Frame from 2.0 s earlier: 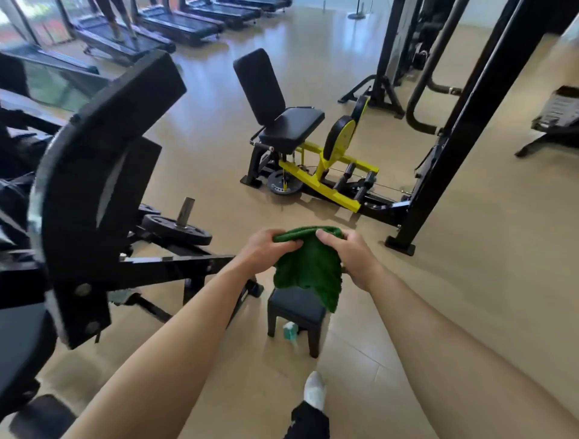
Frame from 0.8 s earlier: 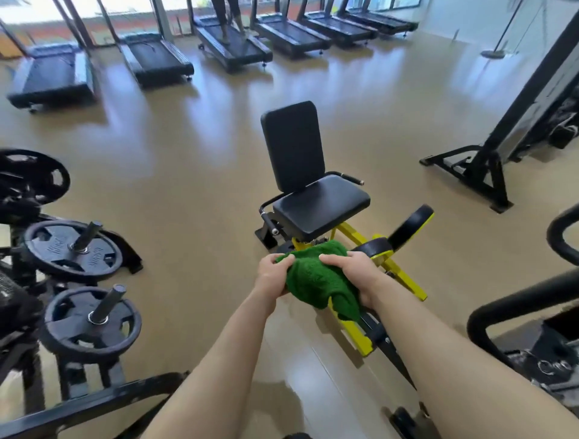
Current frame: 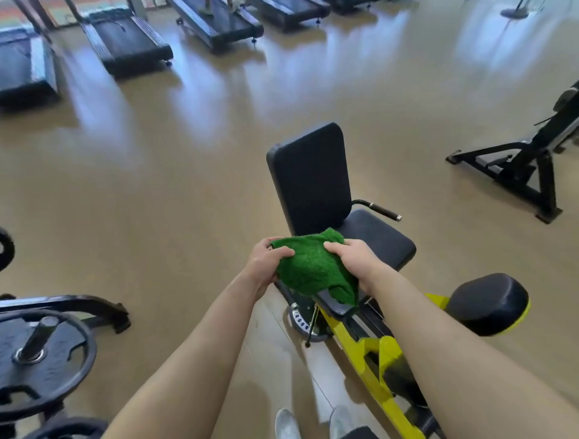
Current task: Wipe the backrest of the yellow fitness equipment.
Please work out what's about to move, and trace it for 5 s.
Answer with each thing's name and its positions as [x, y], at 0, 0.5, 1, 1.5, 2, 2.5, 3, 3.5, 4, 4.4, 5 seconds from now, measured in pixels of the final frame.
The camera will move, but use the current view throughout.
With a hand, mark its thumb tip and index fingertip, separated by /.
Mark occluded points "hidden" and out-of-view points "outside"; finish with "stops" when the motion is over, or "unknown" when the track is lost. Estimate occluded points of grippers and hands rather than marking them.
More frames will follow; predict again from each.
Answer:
green towel: [314, 265] [314, 203] [292, 147] [315, 137] [302, 143] [334, 204] [337, 155] [290, 154] [341, 154] [286, 163] [344, 192]
left hand: [293, 253]/[288, 244] [298, 195]/[293, 181] [281, 141]/[268, 137] [318, 131]/[305, 125] [299, 143]/[295, 133] [331, 198]/[334, 196] [288, 179]/[293, 177] [279, 163]/[280, 153] [281, 169]/[276, 149] [278, 163]/[276, 148] [292, 171]/[275, 150]
right hand: [324, 246]/[321, 250] [331, 204]/[324, 202] [309, 134]/[305, 123] [352, 138]/[344, 133] [343, 148]/[336, 138] [332, 191]/[335, 189] [337, 158]/[345, 145] [291, 158]/[289, 145] [341, 155]/[350, 151] [282, 171]/[287, 157] [344, 189]/[352, 190]

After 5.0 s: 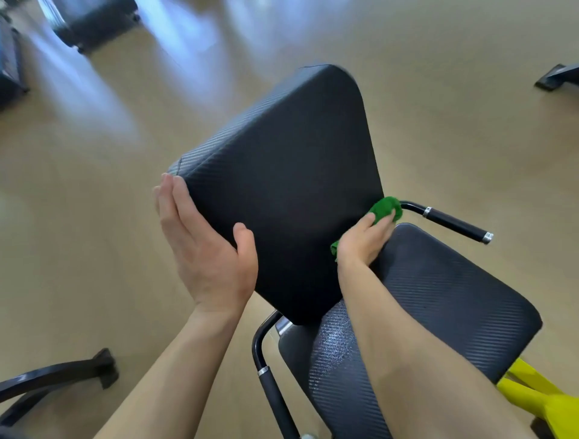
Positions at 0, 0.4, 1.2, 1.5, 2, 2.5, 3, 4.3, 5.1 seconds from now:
green towel: [375, 220] [339, 137] [361, 179] [293, 158] [351, 266] [273, 228] [326, 297] [215, 240] [177, 179]
left hand: [234, 224]/[171, 182] [306, 250]/[302, 217] [285, 273]/[292, 263] [243, 266]/[245, 252] [246, 297]/[250, 285] [195, 303]/[195, 287] [216, 334]/[217, 319] [171, 268]/[178, 254] [150, 172]/[139, 138]
right hand: [375, 215]/[392, 210] [331, 164]/[340, 136] [354, 191]/[370, 175] [284, 188]/[301, 163] [350, 268]/[366, 263] [261, 253]/[278, 227] [315, 299]/[334, 292] [217, 233]/[252, 212] [222, 151]/[203, 142]

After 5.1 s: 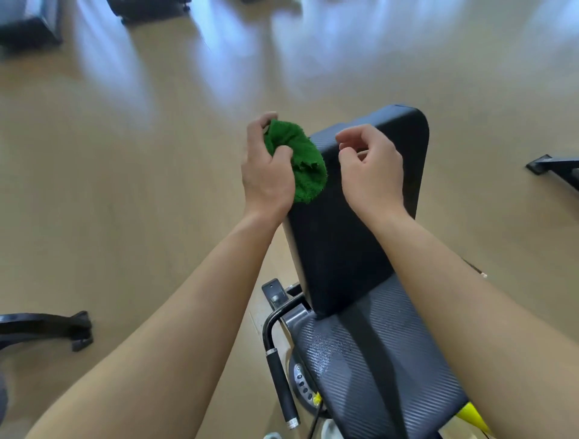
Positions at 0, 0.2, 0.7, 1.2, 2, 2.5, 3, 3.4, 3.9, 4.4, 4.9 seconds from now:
green towel: [298, 160] [304, 168] [287, 229] [290, 244] [311, 313] [314, 314] [321, 316] [326, 313] [341, 309] [366, 295] [386, 281]
left hand: [283, 149]/[280, 122] [305, 140]/[297, 136] [263, 215]/[266, 201] [274, 233]/[285, 227] [299, 301]/[308, 305] [308, 320]/[317, 318] [310, 311]/[307, 305] [320, 320]/[309, 312] [337, 315]/[327, 310] [358, 300]/[354, 298] [390, 296]/[379, 287]
right hand: [347, 148]/[334, 138] [327, 134]/[316, 124] [324, 155]/[328, 137] [339, 177]/[358, 149] [350, 318]/[350, 309] [319, 313]/[335, 311] [336, 322]/[346, 308] [346, 313]/[354, 300] [360, 306]/[367, 294] [380, 290]/[386, 280] [402, 277]/[407, 266]

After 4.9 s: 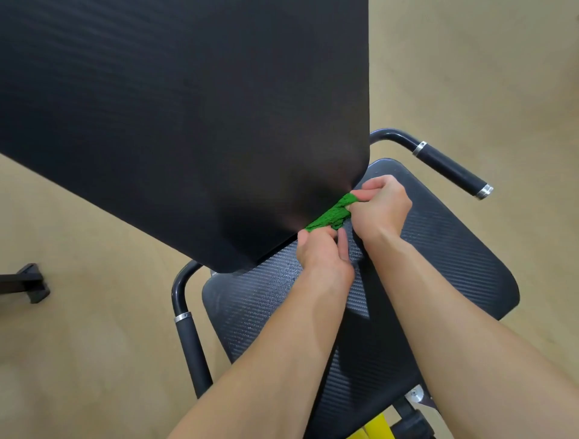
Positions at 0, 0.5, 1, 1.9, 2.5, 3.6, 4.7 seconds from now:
green towel: [332, 215] [358, 194] [395, 150] [414, 179] [372, 175] outside hidden
left hand: [335, 237]/[324, 223] [362, 221]/[346, 203] [404, 182]/[397, 165] [412, 218]/[397, 205] [353, 233]/[369, 228] [245, 81]/[314, 49] outside
right hand: [358, 206]/[363, 188] [385, 182]/[386, 162] [418, 150]/[442, 131] [417, 180]/[430, 167] [371, 184]/[375, 148] outside unknown

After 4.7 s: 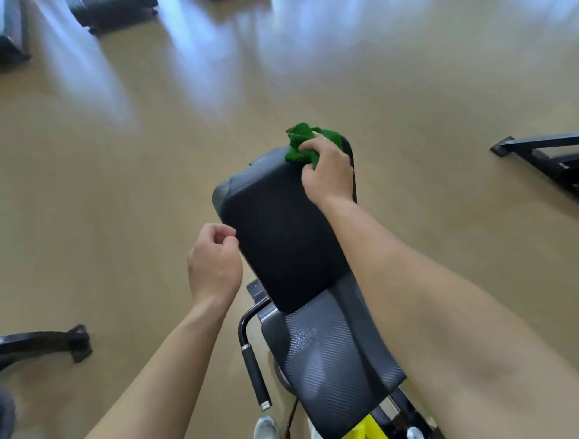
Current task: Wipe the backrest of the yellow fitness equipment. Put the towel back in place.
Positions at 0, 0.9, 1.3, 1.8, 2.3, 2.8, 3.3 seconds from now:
green towel: [310, 145] [176, 337] outside outside outside hidden hidden
left hand: [225, 239]/[235, 233] [143, 300]/[137, 301] [29, 422]/[65, 398] outside unknown
right hand: [315, 168]/[299, 150] [199, 352]/[207, 310] [152, 428]/[164, 410] outside outside unknown

